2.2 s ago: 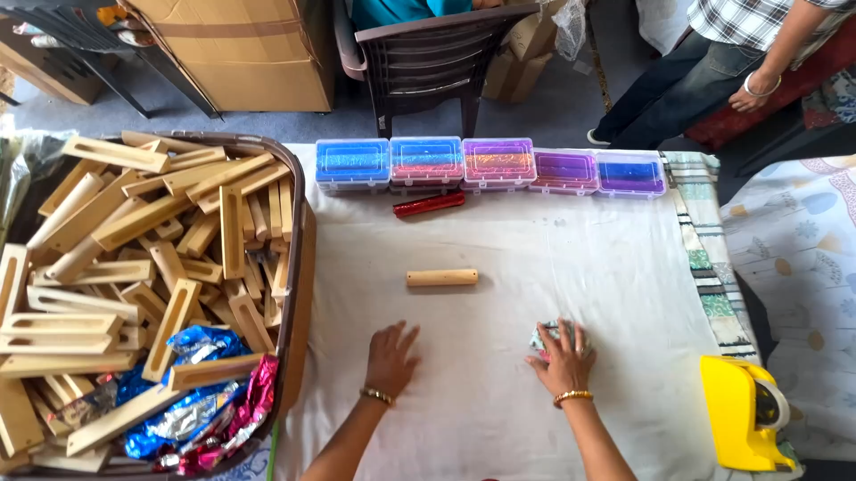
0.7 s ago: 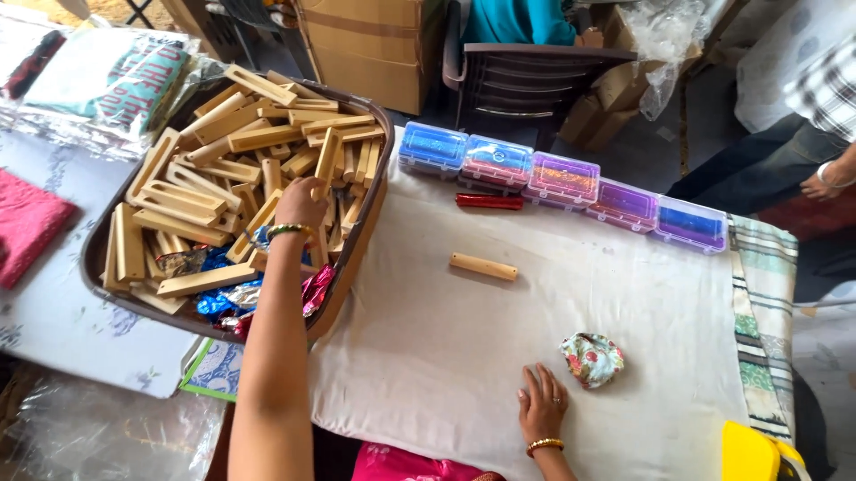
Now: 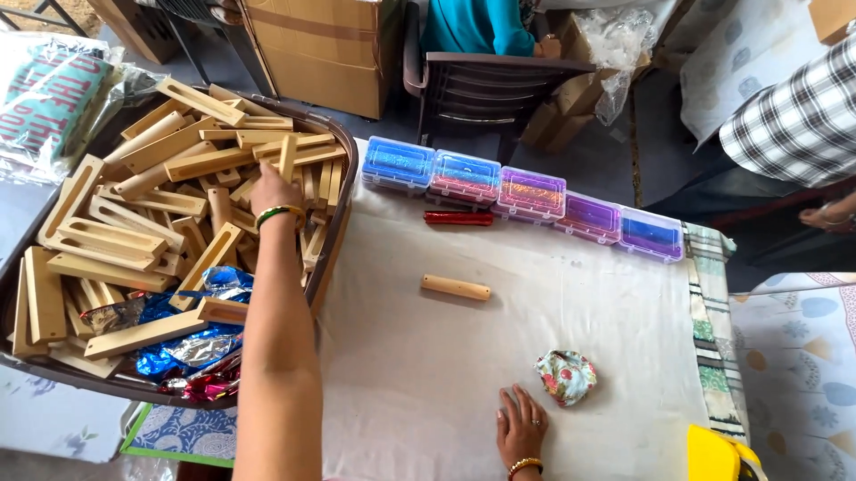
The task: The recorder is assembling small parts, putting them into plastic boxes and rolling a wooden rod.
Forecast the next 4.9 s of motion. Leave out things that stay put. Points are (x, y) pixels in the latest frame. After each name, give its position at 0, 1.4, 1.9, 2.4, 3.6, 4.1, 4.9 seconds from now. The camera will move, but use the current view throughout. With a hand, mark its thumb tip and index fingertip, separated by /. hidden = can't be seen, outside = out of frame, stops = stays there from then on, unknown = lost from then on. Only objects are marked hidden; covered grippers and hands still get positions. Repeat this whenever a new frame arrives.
slotted wooden block: (285, 163) (303, 256) (319, 261) stops
left hand: (298, 184)/(279, 178) (347, 257)/(339, 223) (462, 435)/(472, 412) (457, 447)/(468, 422) (471, 457)/(481, 430) (468, 454)/(479, 428) (464, 408)/(471, 377)
right hand: (500, 410)/(504, 389) (543, 457)/(543, 434) unknown

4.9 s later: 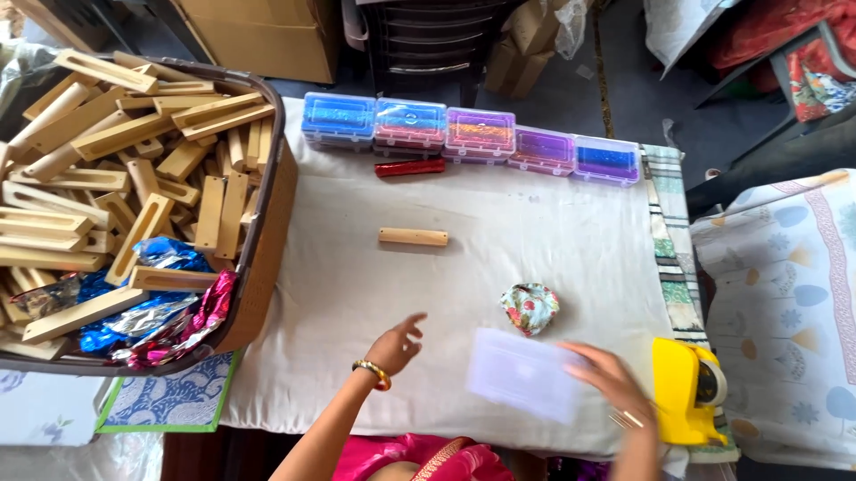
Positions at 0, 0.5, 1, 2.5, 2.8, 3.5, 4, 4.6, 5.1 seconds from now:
floral cloth: (530, 307) (530, 307) (530, 307) (461, 293) (422, 313) (469, 280) (430, 279) (491, 311) (493, 303)
empty clear plastic box: (524, 375) (445, 298) (445, 313) (437, 317) (455, 312) (438, 314) (450, 307) (451, 314) (453, 324)
left hand: (420, 351)/(426, 321) (412, 319)/(404, 294) (393, 299)/(402, 292) (429, 348)/(416, 289) (428, 348)/(414, 293) (431, 350)/(412, 292) (433, 350)/(405, 296) (432, 351)/(414, 294) (446, 346)/(424, 305)
right hand: (571, 370)/(560, 349) (471, 306)/(487, 283) (428, 351)/(432, 323) (452, 307)/(456, 279) (427, 329)/(414, 304) (465, 303)/(456, 281) (425, 295)/(417, 282) (490, 319)/(502, 306) (495, 299)/(495, 300)

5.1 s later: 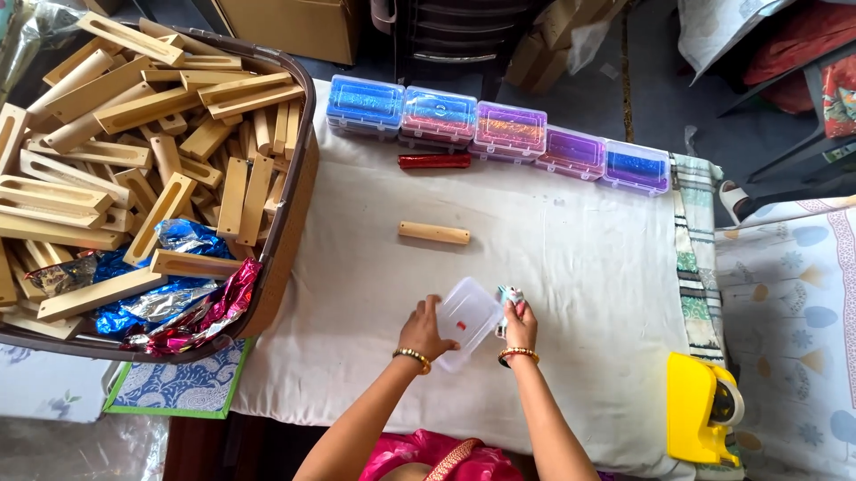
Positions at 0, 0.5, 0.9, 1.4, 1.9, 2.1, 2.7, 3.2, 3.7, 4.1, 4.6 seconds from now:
floral cloth: (508, 306) (489, 319) (504, 305) (481, 342) (489, 338) (522, 314) (483, 324) (465, 320) (488, 310) (522, 297) (485, 332)
empty clear plastic box: (464, 323) (451, 298) (467, 321) (442, 292) (448, 300) (473, 292) (468, 326) (457, 316) (468, 328) stops
left hand: (457, 346)/(437, 303) (447, 290)/(435, 271) (470, 316)/(452, 287) (433, 288)/(416, 281) (430, 305)/(412, 302) (450, 310)/(421, 297) (478, 358)/(481, 300) (457, 333)/(464, 293) (464, 335)/(469, 301) (466, 340)/(466, 308) (478, 344)/(473, 315)
right hand: (507, 301)/(507, 301) (490, 322)/(483, 311) (500, 314)/(501, 299) (488, 345)/(492, 327) (465, 346)/(500, 316) (498, 323)/(528, 295) (486, 337)/(472, 316) (460, 339)/(451, 317) (488, 327)/(496, 300) (519, 313)/(527, 292) (486, 333)/(485, 317)

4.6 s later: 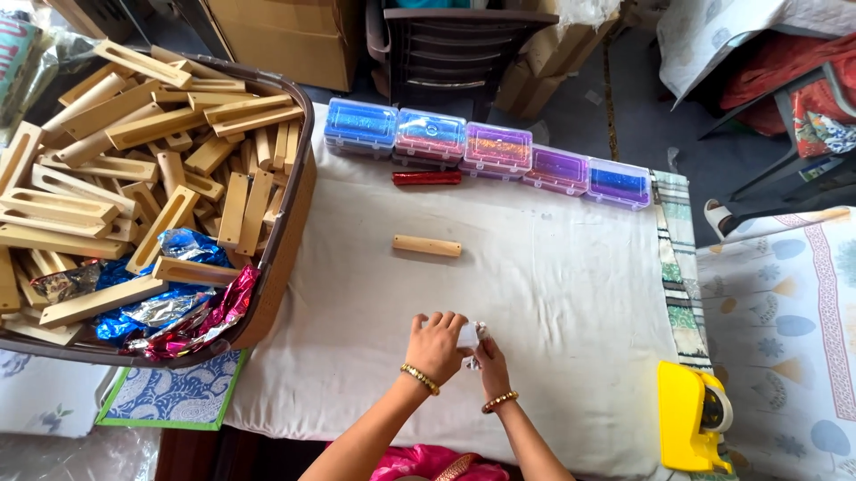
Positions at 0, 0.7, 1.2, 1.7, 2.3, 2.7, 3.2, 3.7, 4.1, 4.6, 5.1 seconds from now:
floral cloth: (477, 342) (507, 305) (475, 302) (466, 287) (445, 294) (478, 297) (459, 318) (439, 305) (465, 283) (483, 320) (480, 300)
empty clear plastic box: (463, 335) (452, 311) (448, 314) (444, 318) (459, 316) (449, 315) (456, 316) (464, 311) (452, 318) stops
left hand: (468, 350)/(463, 322) (426, 339)/(433, 320) (446, 355)/(417, 295) stops
right hand: (478, 342)/(477, 327) (507, 316)/(513, 300) (464, 317)/(458, 297) (450, 303)/(445, 283) (438, 313)/(427, 293) (471, 313)/(464, 295) (451, 335)/(443, 318) (432, 323)/(420, 301) (469, 287)/(468, 266) (487, 323)/(495, 305) (473, 312)/(466, 292)

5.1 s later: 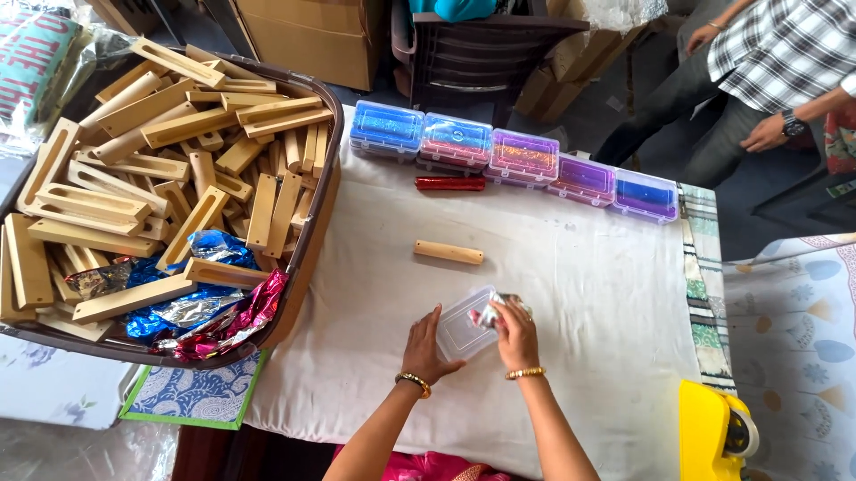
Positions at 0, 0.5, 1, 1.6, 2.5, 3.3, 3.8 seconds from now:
floral cloth: (502, 310) (495, 317) (519, 311) (497, 337) (533, 324) (463, 331) (449, 332)
empty clear plastic box: (469, 325) (472, 327) (478, 326) (473, 360) (472, 357) (491, 338) (485, 332)
left hand: (463, 366)/(437, 304) (466, 368)/(439, 306) (455, 352)/(445, 309) (461, 395)/(462, 363) (459, 383)/(428, 332) (451, 356)/(442, 316) (450, 344)/(440, 325)
right hand: (493, 322)/(487, 302) (490, 338)/(480, 313) (517, 314)/(519, 300) (496, 347)/(496, 326) (535, 332)/(539, 309) (458, 348)/(451, 325) (443, 345)/(435, 323)

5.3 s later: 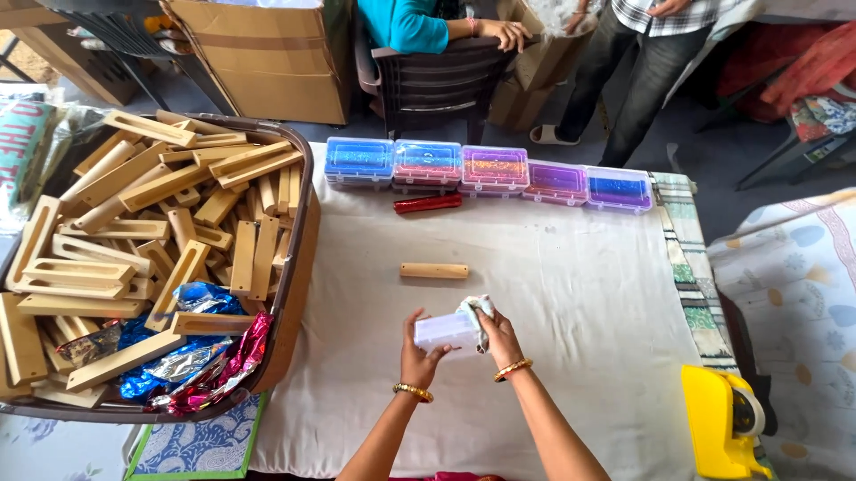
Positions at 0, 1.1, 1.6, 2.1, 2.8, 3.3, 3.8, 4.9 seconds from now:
floral cloth: (476, 317) (480, 312) (464, 311) (456, 309) (524, 330) (503, 315) (479, 332) (489, 380)
empty clear plastic box: (447, 333) (447, 330) (447, 342) (451, 341) (468, 305) (468, 304) (460, 340) (455, 367)
left hand: (455, 350)/(430, 315) (435, 356)/(400, 326) (450, 373)/(417, 327) (449, 377)/(415, 326) (429, 351)/(449, 330) outside (414, 384)/(412, 367) (448, 376)/(427, 336)
right hand: (480, 310)/(470, 305) (487, 321)/(487, 299) (456, 325)/(450, 303) (460, 311)/(457, 296) (527, 330)/(537, 312) (508, 315)/(511, 294) (486, 336)/(488, 310) (501, 379)/(503, 376)

